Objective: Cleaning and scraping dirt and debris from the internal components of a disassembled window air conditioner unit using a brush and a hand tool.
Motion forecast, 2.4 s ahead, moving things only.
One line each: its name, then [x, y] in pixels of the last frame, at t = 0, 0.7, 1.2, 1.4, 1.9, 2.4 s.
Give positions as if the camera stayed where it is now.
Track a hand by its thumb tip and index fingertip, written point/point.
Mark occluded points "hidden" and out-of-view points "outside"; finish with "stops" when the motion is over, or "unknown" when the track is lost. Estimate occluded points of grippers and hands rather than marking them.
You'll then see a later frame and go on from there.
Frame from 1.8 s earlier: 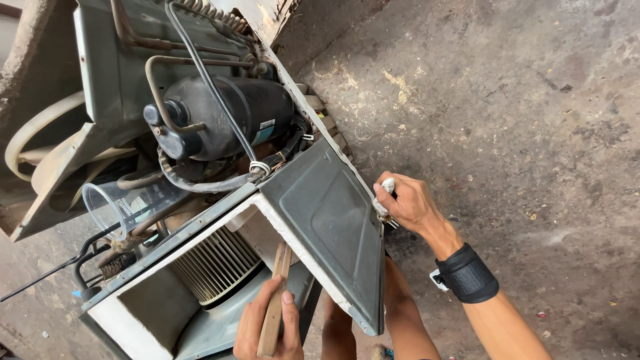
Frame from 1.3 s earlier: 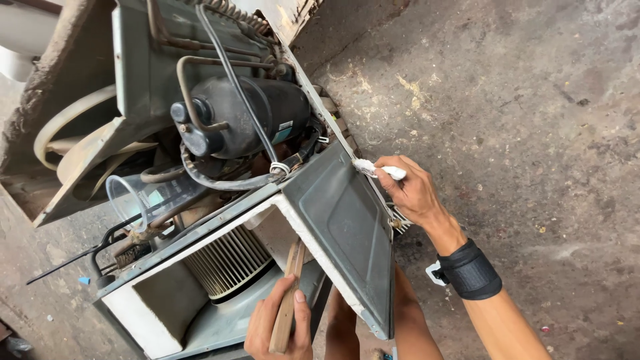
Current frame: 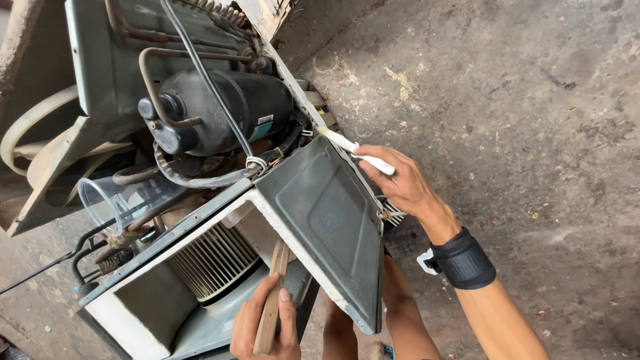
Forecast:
white paintbrush: [355, 149] [374, 179] [354, 168] [347, 164] [348, 126] [334, 107]
wooden-handled scraping tool: [272, 296] [272, 301] [277, 296] [277, 293] [315, 308] [336, 315]
left hand: [281, 291]/[272, 276] [282, 295]/[273, 282] [293, 296]/[277, 281] [293, 295]/[278, 281] [331, 325]/[323, 314] [350, 332]/[346, 321]
right hand: [364, 163]/[362, 150] [370, 172]/[373, 175] [358, 177]/[359, 162] [352, 172]/[351, 157] [355, 129]/[355, 124] [336, 99]/[339, 104]

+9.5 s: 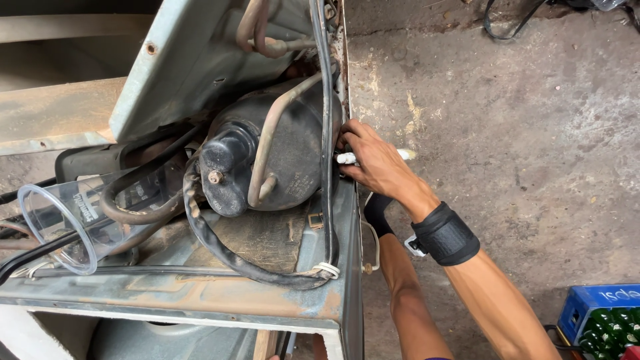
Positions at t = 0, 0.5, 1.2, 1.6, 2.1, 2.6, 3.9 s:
white paintbrush: [376, 156] [394, 149] [362, 159] [385, 138] [357, 153] [355, 142] [380, 71]
right hand: [344, 171]/[343, 148] [398, 142]/[393, 142] [345, 167]/[352, 146] [368, 152]/[378, 141] [344, 158]/[352, 145] [344, 155]/[347, 134] [379, 76]/[388, 62]

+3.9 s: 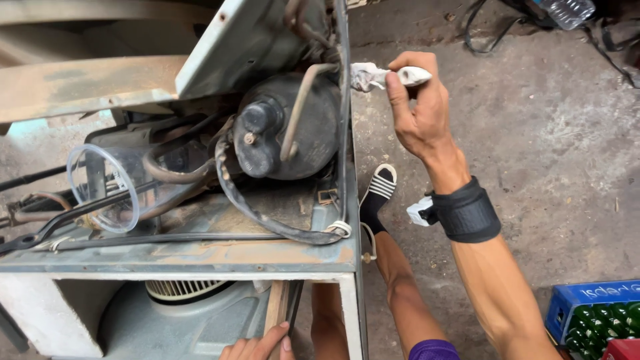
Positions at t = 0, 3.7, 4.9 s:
white paintbrush: [386, 77] [376, 89] [381, 68]
wooden-handled scraping tool: [276, 318] [276, 303] [275, 298]
left hand: [284, 338]/[281, 325] [282, 324]/[281, 311] [281, 323]/[282, 317]
right hand: [386, 81]/[393, 69] [372, 111]/[386, 104] [385, 72]/[394, 62]

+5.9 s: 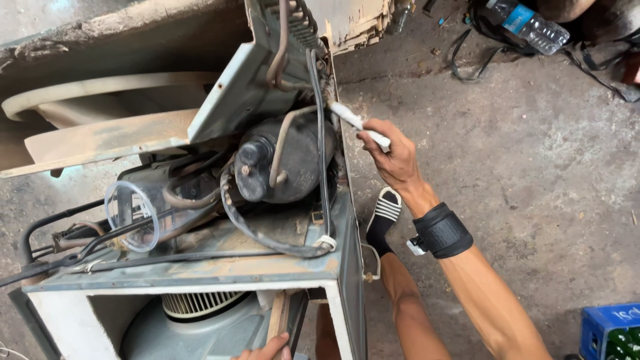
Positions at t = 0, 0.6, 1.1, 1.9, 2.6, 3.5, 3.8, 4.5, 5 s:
white paintbrush: [360, 126] [392, 223] [382, 318] [401, 334] [399, 284] [397, 262] [393, 256] [391, 253] [396, 231]
wooden-handled scraping tool: [279, 324] [273, 341] outside outside [288, 359] [295, 350] [291, 348] [287, 339] [289, 337]
left hand: [283, 347]/[283, 334] [289, 349]/[277, 331] outside outside [303, 349]/[298, 332] [307, 342]/[302, 327] [303, 341]/[298, 328] [297, 336]/[290, 324] [297, 335]/[292, 322]
right hand: [358, 141]/[361, 127] [390, 232]/[397, 226] [376, 328]/[382, 321] [425, 346]/[408, 331] [404, 282]/[401, 277] [400, 257]/[397, 256] [398, 245]/[395, 244] [391, 246]/[391, 245] [399, 233]/[397, 224]

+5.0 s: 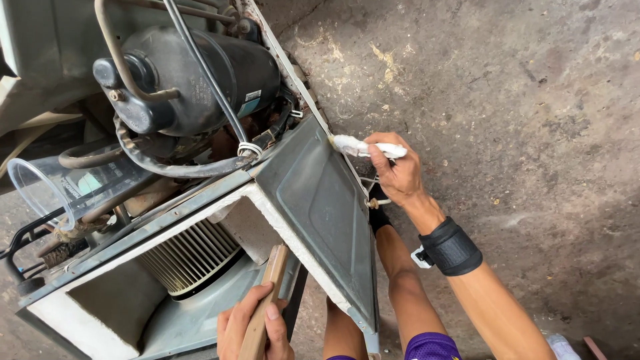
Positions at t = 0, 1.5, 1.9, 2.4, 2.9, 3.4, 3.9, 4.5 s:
white paintbrush: [367, 149] [353, 149] [372, 141] [377, 169] [372, 144] [370, 162] [383, 186] [404, 239]
wooden-handled scraping tool: [264, 302] [258, 309] stops
right hand: [369, 149]/[368, 140] [399, 108]/[383, 119] [379, 132]/[380, 133] [407, 144]/[399, 151] [376, 143]/[378, 139] [368, 160]/[370, 155] [383, 179]/[383, 179] [432, 207]/[420, 213]

